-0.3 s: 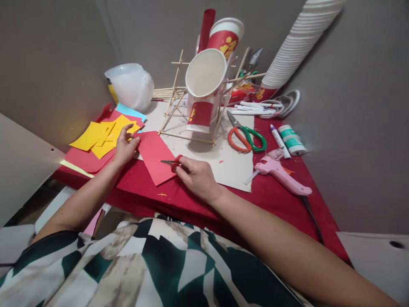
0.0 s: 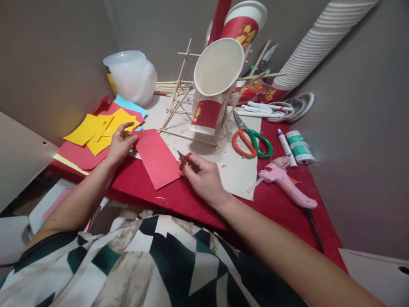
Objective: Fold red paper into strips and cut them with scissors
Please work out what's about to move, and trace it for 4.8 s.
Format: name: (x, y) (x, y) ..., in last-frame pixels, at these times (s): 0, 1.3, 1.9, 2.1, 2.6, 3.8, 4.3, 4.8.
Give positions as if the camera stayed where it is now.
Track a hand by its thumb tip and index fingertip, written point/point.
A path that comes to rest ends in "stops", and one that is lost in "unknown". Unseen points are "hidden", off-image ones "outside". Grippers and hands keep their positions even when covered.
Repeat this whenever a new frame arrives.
folded red paper: (158, 159) (165, 144) (162, 136) (159, 128) (153, 122) (159, 137) (163, 140) (160, 145)
small red scissors: (185, 159) (189, 149) (185, 151) (182, 154) (195, 148) (185, 153) (190, 150) (187, 156)
left hand: (139, 138)/(136, 125) (143, 120)/(143, 124) (164, 142)/(169, 140) (163, 136)/(167, 136) (160, 135)/(163, 134) (162, 145)/(168, 143) (161, 142)/(165, 151) (105, 113)/(98, 115)
right hand: (182, 164)/(180, 169) (178, 155)/(175, 150) (175, 156)/(170, 151) (176, 156)/(171, 158) (179, 155)/(176, 155) (177, 158)/(172, 155) (181, 158)/(178, 155) (180, 163)/(176, 162)

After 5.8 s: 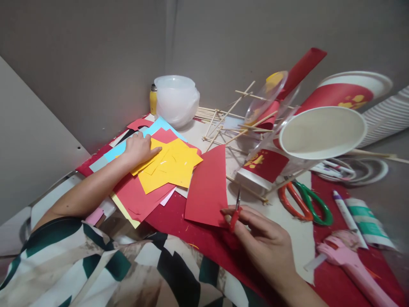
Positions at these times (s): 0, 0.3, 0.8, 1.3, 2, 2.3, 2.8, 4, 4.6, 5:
small red scissors: (236, 212) (233, 211) (228, 210) (225, 209) (223, 209) (222, 209) (223, 207) (224, 204) stops
stack of colored paper sheets: (157, 169) (152, 165) (151, 166) (150, 166) stops
black smartphone: (127, 136) (127, 136) (127, 136) (127, 136) (127, 136) (127, 136) (127, 136) (141, 127) stops
left hand: (161, 148)/(148, 141) (136, 129)/(129, 131) (141, 134)/(130, 136) unknown
right hand: (231, 216)/(225, 219) (230, 215)/(224, 220) (228, 214)/(223, 223) (225, 213)/(220, 221) (223, 214)/(220, 225) (222, 214)/(220, 225) (224, 212)/(222, 225) (224, 210)/(221, 218) stops

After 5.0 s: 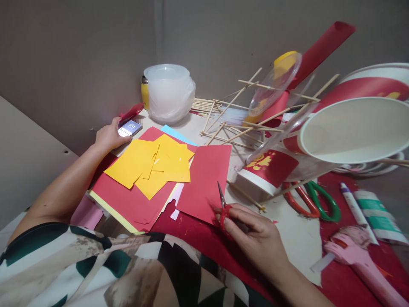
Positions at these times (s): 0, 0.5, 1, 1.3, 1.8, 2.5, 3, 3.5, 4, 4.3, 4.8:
folded red paper: (204, 183) (204, 183) (204, 183) (204, 184) (204, 186) (201, 184) (205, 186) (198, 195) (192, 195) (194, 195) (198, 196)
small red scissors: (224, 208) (223, 208) (223, 209) (223, 209) (222, 211) (225, 212) (237, 212) (232, 225) (225, 225) (222, 221) (236, 226)
stack of colored paper sheets: (146, 171) (146, 171) (146, 171) (146, 171) (146, 171) (131, 160) (125, 148) (126, 144) stops
paper cup and stick Ferris wheel: (305, 125) (305, 125) (305, 125) (305, 125) (305, 125) (305, 125) (305, 125) (305, 125) (324, 133) (309, 123) (291, 116)
left hand: (133, 137)/(120, 119) (133, 137)/(121, 119) (133, 136)/(119, 117) (132, 133)/(120, 120) (141, 155)/(132, 146) (125, 143)/(125, 138) (117, 132)/(108, 127) (190, 147)/(188, 139) (220, 153)/(209, 155) (217, 144)/(209, 148) (216, 139)/(210, 144)
right hand: (223, 214)/(221, 223) (223, 214)/(221, 224) (224, 214)/(221, 224) (224, 215)/(221, 224) (223, 218)/(220, 225) (226, 218)/(224, 228) (234, 217)/(228, 222) (228, 231)/(227, 239) (226, 234)/(229, 243) (223, 231)/(227, 240) (233, 232)/(238, 244)

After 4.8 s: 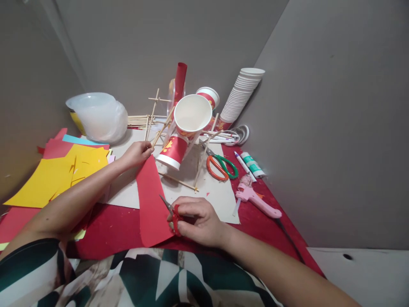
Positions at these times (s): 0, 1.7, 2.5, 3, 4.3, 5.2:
folded red paper: (153, 203) (148, 197) (148, 197) (148, 197) (148, 199) (158, 194)
small red scissors: (173, 214) (196, 155) (205, 163) (208, 187) (201, 200) (184, 196)
paper cup and stick Ferris wheel: (182, 125) (178, 117) (185, 122) (188, 128) stops
left hand: (153, 150)/(150, 155) (151, 149)/(152, 149) (152, 150)/(153, 149) (148, 145)/(146, 146) (112, 187)/(104, 183) (137, 182)/(139, 179)
right hand: (172, 220)/(178, 228) (191, 158)/(192, 163) (200, 169)/(202, 177) (204, 196)/(201, 198) (194, 207)/(186, 203) (181, 205)/(176, 205)

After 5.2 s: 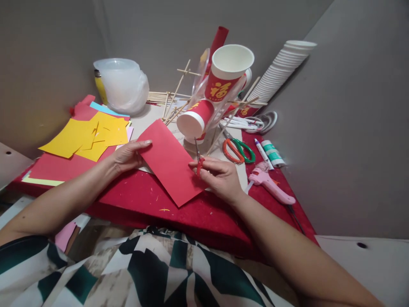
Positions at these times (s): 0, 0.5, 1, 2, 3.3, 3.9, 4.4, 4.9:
folded red paper: (170, 162) (180, 188) (175, 178) (174, 178) (174, 209) (175, 208) (173, 206) (172, 206)
small red scissors: (199, 161) (204, 172) (223, 168) (227, 172) (223, 173) stops
left hand: (153, 145)/(155, 144) (148, 140)/(149, 142) (172, 195)/(185, 182) (184, 201)/(193, 178) (173, 234)/(185, 197) (164, 232)/(175, 193) (139, 222)/(148, 185) (172, 238)/(177, 190)
right hand: (194, 169)/(188, 170) (198, 181)/(196, 184) (219, 174)/(219, 178) (229, 175)/(236, 180) (174, 233)/(185, 190) (186, 226)/(187, 194) (198, 229)/(199, 194) (164, 230)/(173, 189)

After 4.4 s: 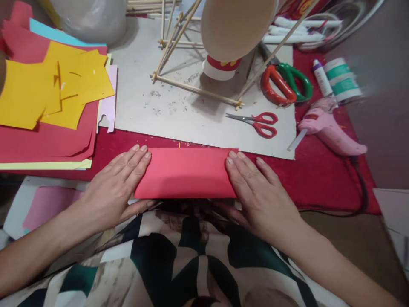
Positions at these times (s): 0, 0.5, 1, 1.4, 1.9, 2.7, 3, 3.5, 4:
folded red paper: (187, 173) (185, 173) (187, 173) (189, 173) (209, 139) (171, 55) (171, 69) (161, 90) (166, 108)
left hand: (149, 199)/(151, 155) (191, 208)/(191, 155) (169, 192)/(177, 156) (158, 189)/(165, 160) (122, 150)/(95, 107) (197, 52)/(188, 55) (189, 67)/(187, 67) (154, 54)/(158, 65) (123, 25)/(138, 59)
right hand: (219, 195)/(227, 157) (181, 202)/(185, 154) (209, 196)/(215, 156) (216, 195)/(223, 158) (265, 165)/(246, 158) (227, 108)/(213, 119) (209, 117)/(199, 123) (201, 125)/(202, 146) (203, 131)/(212, 154)

